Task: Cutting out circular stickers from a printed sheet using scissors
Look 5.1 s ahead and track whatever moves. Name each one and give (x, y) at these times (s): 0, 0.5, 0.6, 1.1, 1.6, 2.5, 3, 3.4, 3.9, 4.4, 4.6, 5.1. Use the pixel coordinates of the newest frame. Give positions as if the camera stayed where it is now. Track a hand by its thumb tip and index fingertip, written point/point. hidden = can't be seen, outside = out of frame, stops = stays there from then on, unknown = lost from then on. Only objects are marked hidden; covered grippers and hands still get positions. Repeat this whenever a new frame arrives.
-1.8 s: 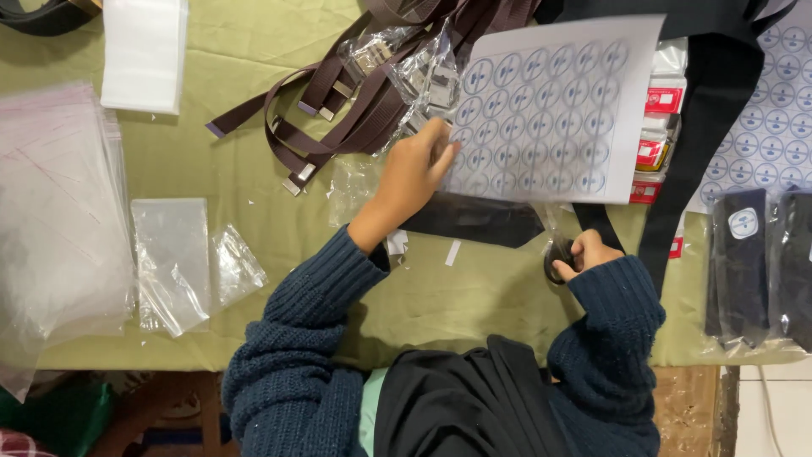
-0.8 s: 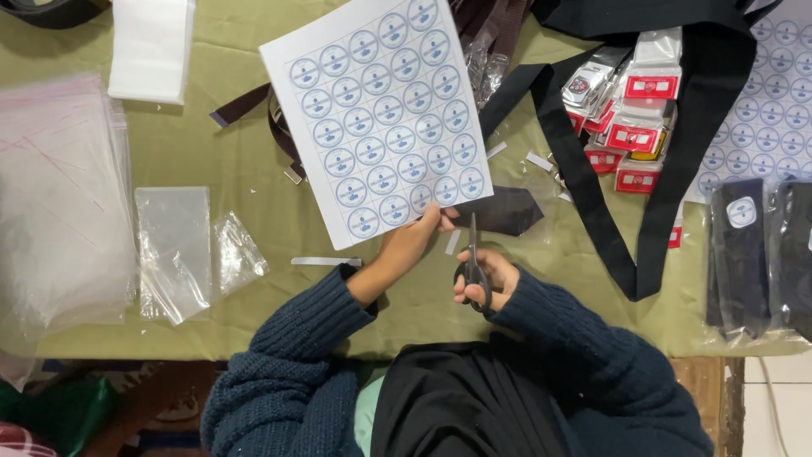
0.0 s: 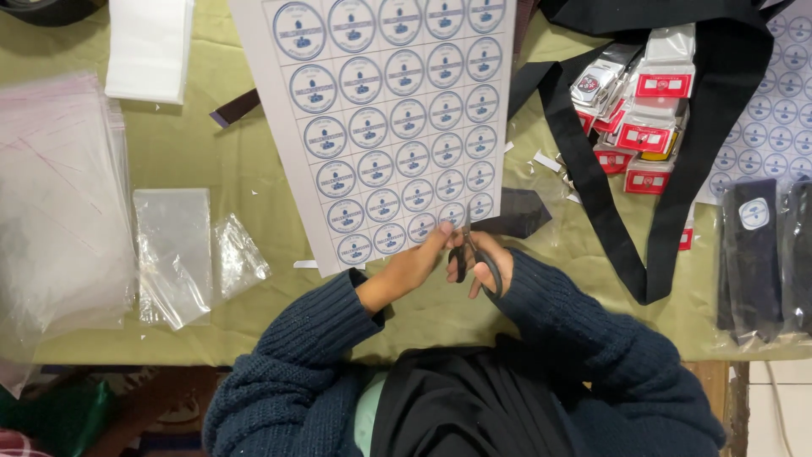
white sheet of round blue stickers: (388, 137) (375, 141) (374, 140) (375, 140) (375, 140) (374, 138) (371, 140) (374, 137) (381, 133) stops
left hand: (464, 228)/(465, 245) (460, 206)/(452, 214) (452, 211)/(448, 233) (456, 214)/(451, 243) (453, 207)/(447, 238) (451, 203)/(444, 235) (452, 208)/(445, 238) (449, 210)/(440, 242) (448, 205)/(445, 235) (451, 205)/(449, 233) (444, 207)/(447, 235) (450, 205)/(441, 239)

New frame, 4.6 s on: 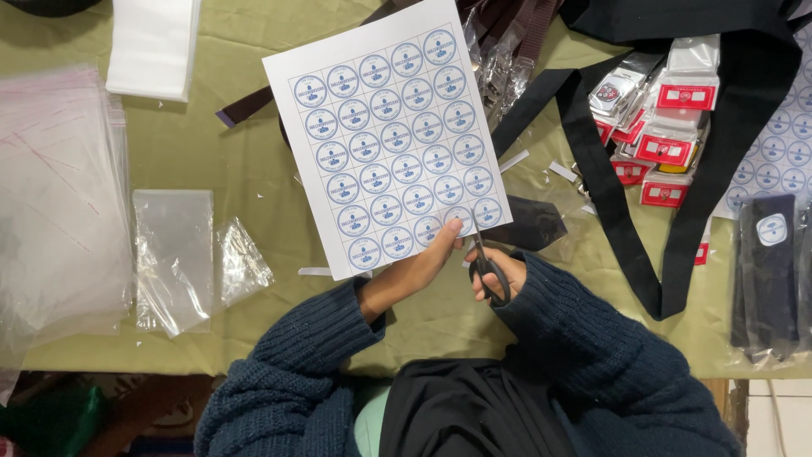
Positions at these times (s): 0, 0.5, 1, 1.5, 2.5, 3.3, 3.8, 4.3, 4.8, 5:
white sheet of round blue stickers: (391, 142) (395, 139) (409, 146) (406, 145) (407, 142) (399, 151) (365, 144) (368, 141) (386, 134) (386, 137)
black-handled scissors: (482, 258) (484, 259) (488, 260) (489, 258) (489, 255) (486, 262) (476, 270) (499, 262) stops
left hand: (459, 217)/(460, 246) (466, 216)/(455, 251) (471, 227)/(460, 263) (473, 230)/(461, 265) (475, 231)/(462, 266) (487, 239)/(464, 227) (430, 209)/(443, 201) (432, 204)/(449, 202) (445, 217)/(438, 203) (483, 248)/(470, 252)
right hand: (485, 273)/(469, 259) (485, 273)/(471, 260) (493, 277)/(474, 262) (493, 274)/(474, 261) (492, 269)/(475, 257) (487, 270)/(471, 259) (494, 299)/(463, 275) (518, 292)/(479, 267) (507, 282)/(479, 265) (502, 282)/(479, 266)

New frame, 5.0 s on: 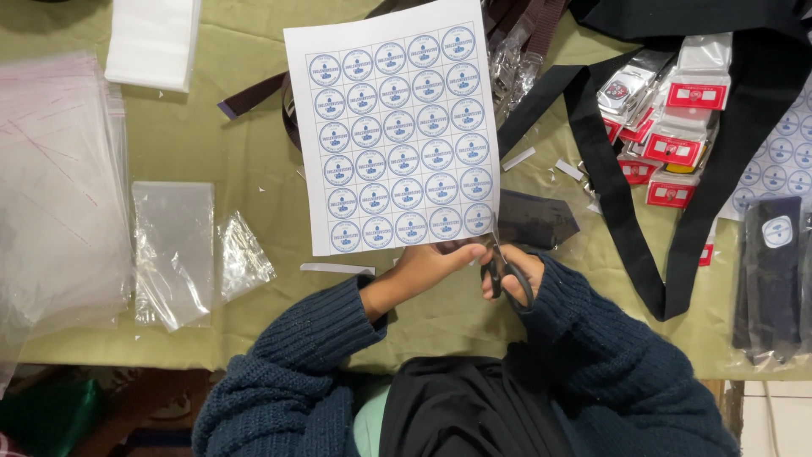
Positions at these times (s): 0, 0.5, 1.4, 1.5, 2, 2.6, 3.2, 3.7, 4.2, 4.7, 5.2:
left hand: (492, 246)/(478, 249) (472, 227)/(473, 259) (473, 228)/(476, 259) (474, 229)/(476, 261) (470, 225)/(477, 256) (471, 225)/(466, 262) (482, 223)/(468, 258) stops
right hand: (509, 280)/(485, 263) (502, 284)/(478, 265) (500, 277)/(479, 259) (498, 275)/(478, 256) (495, 272)/(478, 256) (492, 273)/(478, 257) (501, 280)/(476, 255) (500, 279)/(478, 257) (498, 273)/(478, 254) (497, 272)/(478, 254) (492, 269)/(477, 254)

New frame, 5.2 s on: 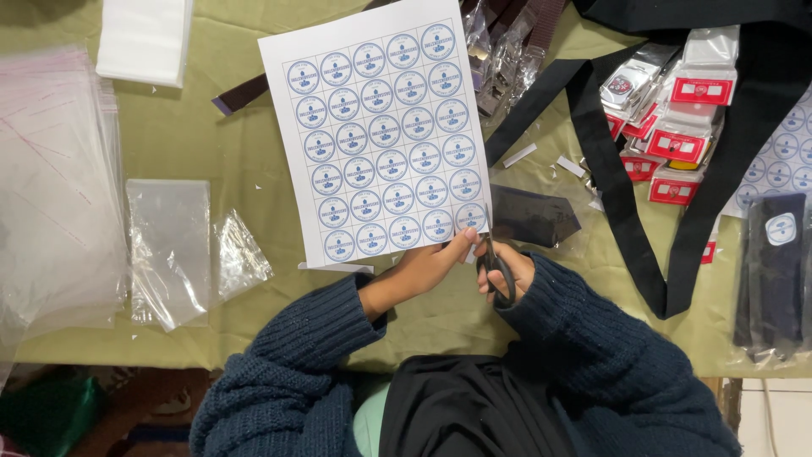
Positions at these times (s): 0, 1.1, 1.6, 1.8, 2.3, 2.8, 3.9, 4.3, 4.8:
white sheet of round blue stickers: (379, 133) (382, 134) (385, 134) (401, 123) (457, 116) (494, 140) (494, 132) stops
black-handled scissors: (491, 258) (493, 256) (495, 253) (501, 250) (504, 271) (512, 283) (504, 272) stops
left hand: (477, 223)/(464, 259) (477, 222)/(464, 258) (481, 224)/(466, 259) (488, 223)/(477, 225) (447, 218)/(448, 198) (465, 214)/(458, 189) (491, 242)/(464, 206) (487, 243)/(464, 206) (485, 240)/(462, 208)
right hand: (491, 269)/(477, 253) (493, 270)/(479, 256) (494, 266)/(480, 254) (499, 262)/(485, 249) (502, 290)/(492, 280) (556, 306)/(508, 308) (522, 305)/(488, 282) stops

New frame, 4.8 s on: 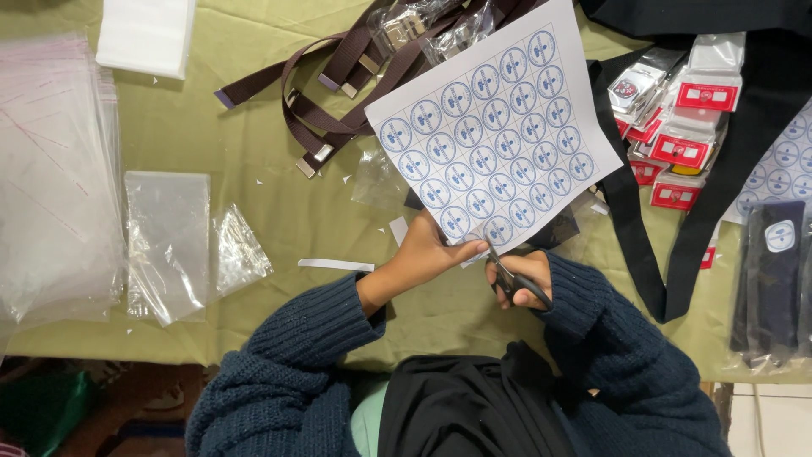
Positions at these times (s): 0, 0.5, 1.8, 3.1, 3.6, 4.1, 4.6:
left hand: (487, 242)/(464, 210) (489, 233)/(470, 227) (473, 222)/(474, 212) (475, 214)/(474, 219) (467, 220)/(469, 227) (468, 212)/(468, 228) (475, 239)/(475, 237)
right hand: (521, 304)/(488, 281) (517, 300)/(486, 280) (513, 297)/(489, 279) (506, 295)/(489, 276) (504, 295)/(488, 277) (503, 298)/(490, 278) (509, 301)/(491, 278)

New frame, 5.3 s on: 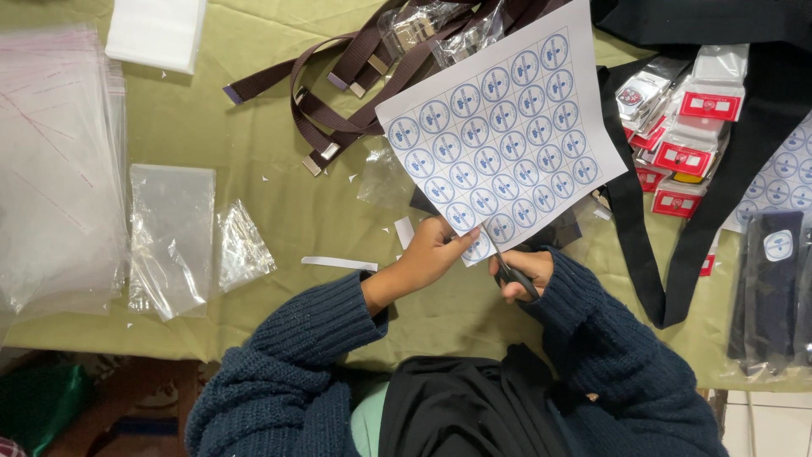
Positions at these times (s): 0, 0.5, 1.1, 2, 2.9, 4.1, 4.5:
single round blue sticker: (478, 248) (497, 266) (476, 248) (485, 251) (482, 246) stops
left hand: (481, 226)/(484, 230) (490, 263)/(493, 256) (485, 245)/(470, 253) (495, 246)/(479, 276) (494, 243)/(479, 276) (496, 237)/(481, 273) (491, 237)/(479, 271)
right hand: (504, 294)/(491, 275) (493, 291)/(485, 268) (507, 316)/(486, 285) (508, 293)/(490, 272) (506, 290)/(490, 268) (502, 290)/(490, 268) (500, 285)/(489, 266)

